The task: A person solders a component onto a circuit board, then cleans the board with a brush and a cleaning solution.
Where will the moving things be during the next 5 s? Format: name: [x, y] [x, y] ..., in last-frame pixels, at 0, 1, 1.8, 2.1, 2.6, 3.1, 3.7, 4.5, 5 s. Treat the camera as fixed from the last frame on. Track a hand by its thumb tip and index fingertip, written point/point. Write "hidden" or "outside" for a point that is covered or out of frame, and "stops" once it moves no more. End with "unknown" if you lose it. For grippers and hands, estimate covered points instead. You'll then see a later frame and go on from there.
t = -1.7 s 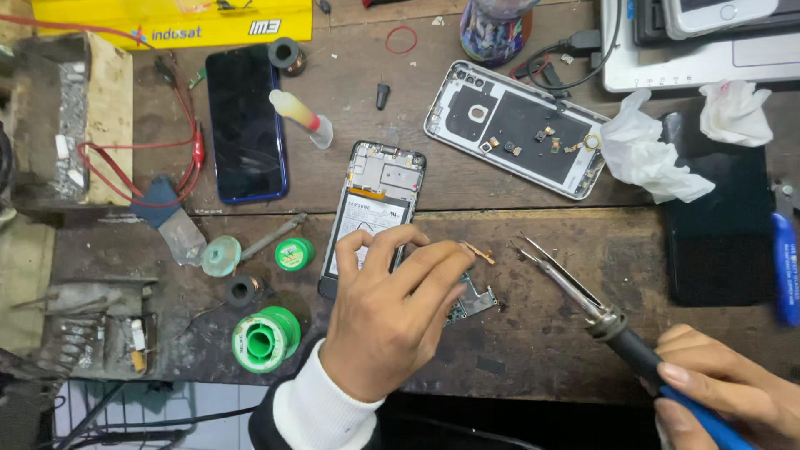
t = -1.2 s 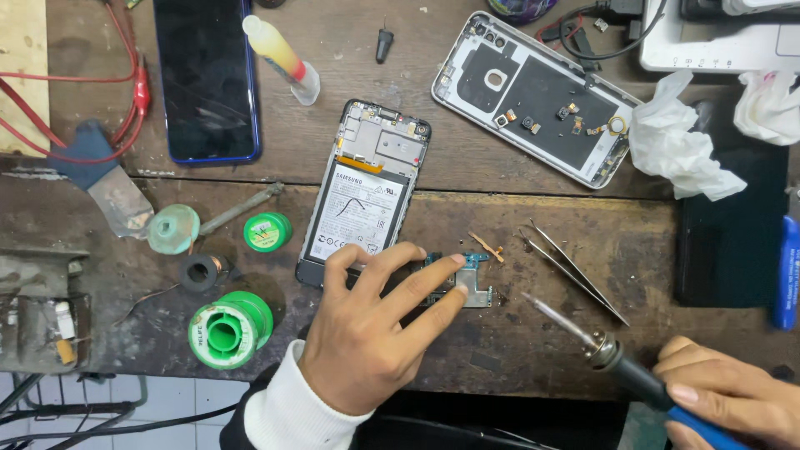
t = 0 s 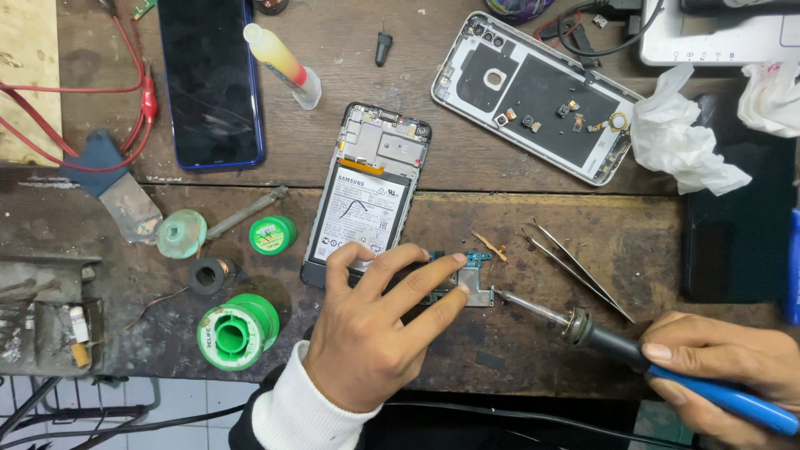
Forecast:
right hand: [667, 392]/[638, 342] [657, 377]/[642, 336] [679, 381]/[652, 337] [665, 379]/[642, 338] [662, 380]/[639, 336] [661, 380]/[641, 339] [664, 380]/[642, 338] [657, 375]/[640, 337] [654, 375]/[640, 337]

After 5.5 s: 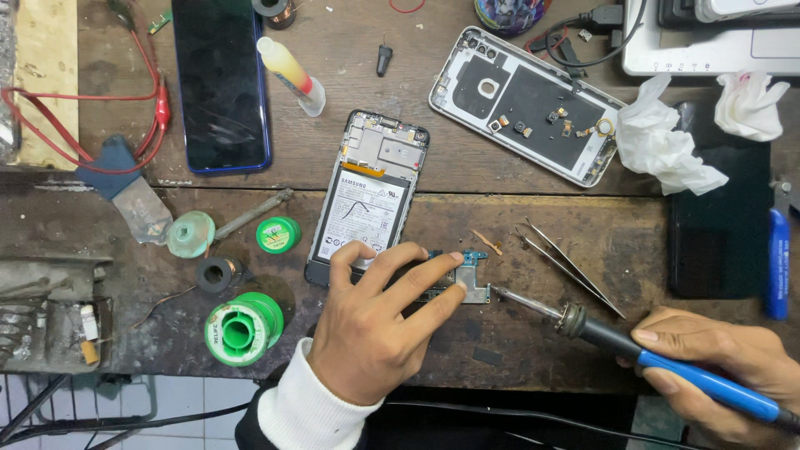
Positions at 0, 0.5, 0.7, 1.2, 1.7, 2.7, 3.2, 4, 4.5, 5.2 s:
blue-handled soldering iron: [606, 339] [606, 336] [605, 336] [607, 336] [605, 338] [605, 338] [606, 339] [629, 332] [651, 323] [655, 318]
small teal circuit board: [459, 279] [459, 278] [459, 277] [459, 278] [460, 278] [459, 277] [460, 277] [469, 280] [470, 292] [470, 292]
left hand: [426, 297]/[458, 290] [424, 293]/[457, 290] [425, 293]/[459, 290] [425, 293]/[459, 291] [427, 294]/[457, 292] [425, 295]/[458, 290] [425, 295]/[458, 290] [436, 296]/[460, 293] [477, 232]/[492, 229] [469, 218]/[476, 221]
right hand: [651, 376]/[634, 336] [649, 370]/[636, 332] [646, 371]/[635, 333] [648, 372]/[635, 331] [647, 374]/[632, 333] [647, 372]/[628, 335] [650, 377]/[632, 335] [683, 370]/[665, 331] [704, 364]/[697, 325] [712, 367]/[705, 327]

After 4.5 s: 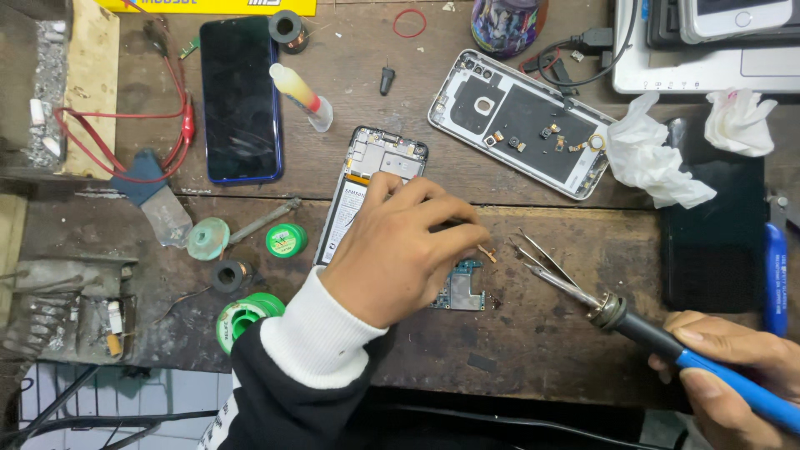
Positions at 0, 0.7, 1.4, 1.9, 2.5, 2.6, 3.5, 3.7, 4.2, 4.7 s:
blue-handled soldering iron: [645, 334] [649, 330] [645, 328] [783, 279] [676, 248] [678, 245] [723, 238] [720, 239] [718, 238] [702, 237]
thin orange flex cable: [486, 252] [483, 257] [487, 263] [519, 305] [532, 325] [528, 315] [572, 292] [571, 293] [563, 288] [561, 288]
left hand: [471, 241]/[484, 238] [464, 228]/[471, 231] [463, 245]/[482, 256] [510, 313]/[514, 307] [520, 324]/[535, 318] [516, 296]/[550, 279] [526, 307]/[516, 302] [500, 283]/[490, 256] [533, 290]/[527, 283] [506, 253]/[514, 237]
right hand: [697, 376]/[690, 337] [705, 379]/[697, 339] [700, 375]/[692, 340] [629, 338]/[675, 342] [553, 326]/[594, 327] [556, 322]/[597, 327] [588, 290]/[633, 306] [584, 293]/[631, 310] [582, 285]/[625, 300] [575, 302]/[614, 304]

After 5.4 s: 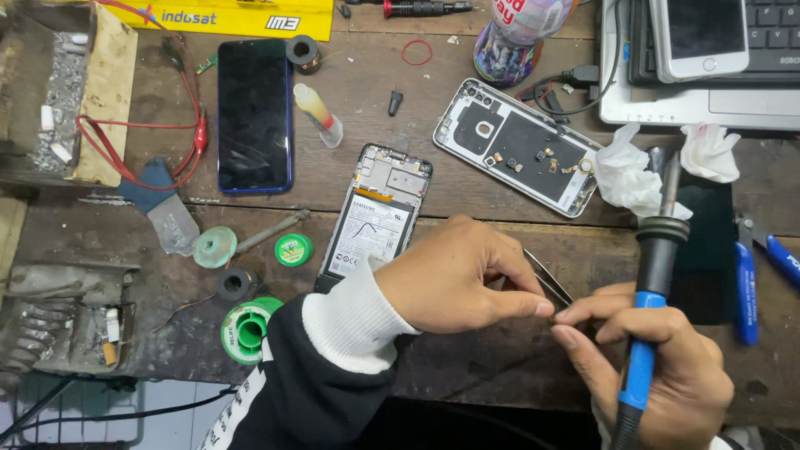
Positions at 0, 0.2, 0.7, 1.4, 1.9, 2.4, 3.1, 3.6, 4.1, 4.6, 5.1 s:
blue-handled soldering iron: [656, 266] [634, 265] [627, 286] [681, 381] [608, 435] [582, 417] [589, 413] [575, 399] [584, 415] [564, 402] [572, 390]
small teal circuit board: [457, 299] [456, 300] [453, 303] [451, 309] [446, 318] [435, 325] [442, 312] [441, 313] [445, 307] stops
left hand: [547, 310]/[544, 310] [540, 312]/[534, 314] [471, 330]/[464, 279] [460, 329]/[451, 295] [454, 338]/[444, 313] [446, 341]/[439, 322] [452, 330]/[447, 309] [451, 329]/[445, 311] [452, 323]/[452, 305] stops
right hand: [557, 324]/[601, 340] [540, 323]/[582, 339] [537, 321]/[569, 345] [664, 405]/[616, 400] [630, 448]/outside [589, 426]/outside [602, 426]/[597, 428] [584, 417]/[594, 403] [586, 439]/[588, 426] [570, 426]/[575, 405] [589, 425]/[595, 392]

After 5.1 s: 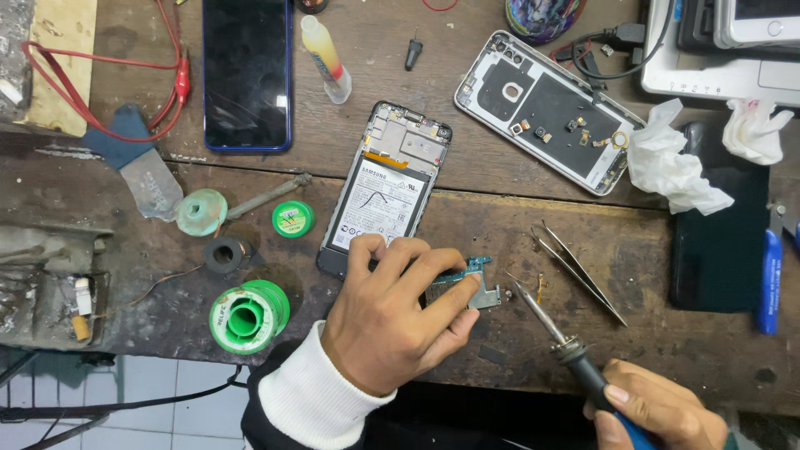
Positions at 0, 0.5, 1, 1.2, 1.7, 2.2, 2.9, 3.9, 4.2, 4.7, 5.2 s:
blue-handled soldering iron: [589, 378] [568, 369] [567, 371] [567, 369] [586, 365] [586, 380] [580, 375] [715, 386] [700, 385] [688, 377] [685, 385]
small teal circuit board: [466, 285] [465, 274] [463, 274] [463, 273] [463, 271] [465, 271] [466, 264] [479, 255] stops
curved metal tweezers: [580, 274] [580, 274] [580, 274] [580, 274] [580, 274] [580, 274] [580, 274] [555, 228] [429, 253] [442, 215] [432, 219]
left hand: [472, 302]/[471, 284] [472, 289]/[472, 271] [471, 285]/[471, 272] [471, 286]/[472, 271] [470, 286]/[474, 269] [470, 287]/[474, 268] [470, 273]/[475, 261] [585, 243]/[564, 240] [428, 291]/[395, 325] [450, 242]/[424, 252] [439, 245]/[428, 250]
right hand: [604, 413]/[615, 381] [578, 399]/[593, 383] [573, 395]/[587, 389] [574, 391]/[582, 385] [601, 388]/[610, 374] [597, 410]/[611, 387] [592, 404]/[605, 383] [700, 424]/[701, 408] [653, 397]/[698, 409] [655, 390]/[687, 396] [679, 413]/[653, 400]

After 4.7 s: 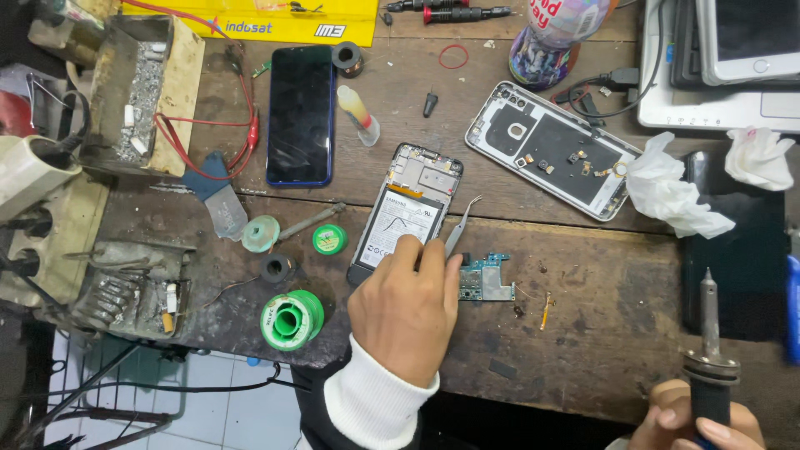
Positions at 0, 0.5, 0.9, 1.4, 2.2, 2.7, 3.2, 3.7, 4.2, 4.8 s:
blue-handled soldering iron: [710, 402] [699, 407] [668, 392] [670, 391] [548, 272] [537, 280] [668, 344] [611, 411] [604, 405] [609, 405]
small teal circuit board: [482, 279] [482, 279] [482, 279] [482, 279] [479, 266] [476, 264] [484, 268] stops
curved metal tweezers: [455, 236] [443, 236] [503, 350] [520, 329] [519, 337] [512, 334] stops
left hand: [459, 258]/[435, 266] [441, 257]/[431, 260] [507, 375]/[506, 344] [518, 343]/[508, 357] [515, 354]/[502, 366] [510, 349]/[500, 361] stops
right hand: [676, 416]/[709, 423] [688, 433]/[669, 422] [652, 432]/[656, 398] [652, 430]/[661, 403] [555, 327]/[549, 309] [540, 331]/[537, 316] [663, 423]/[653, 391] [627, 422]/[604, 448] [616, 438]/[599, 439] [619, 440]/[610, 441]

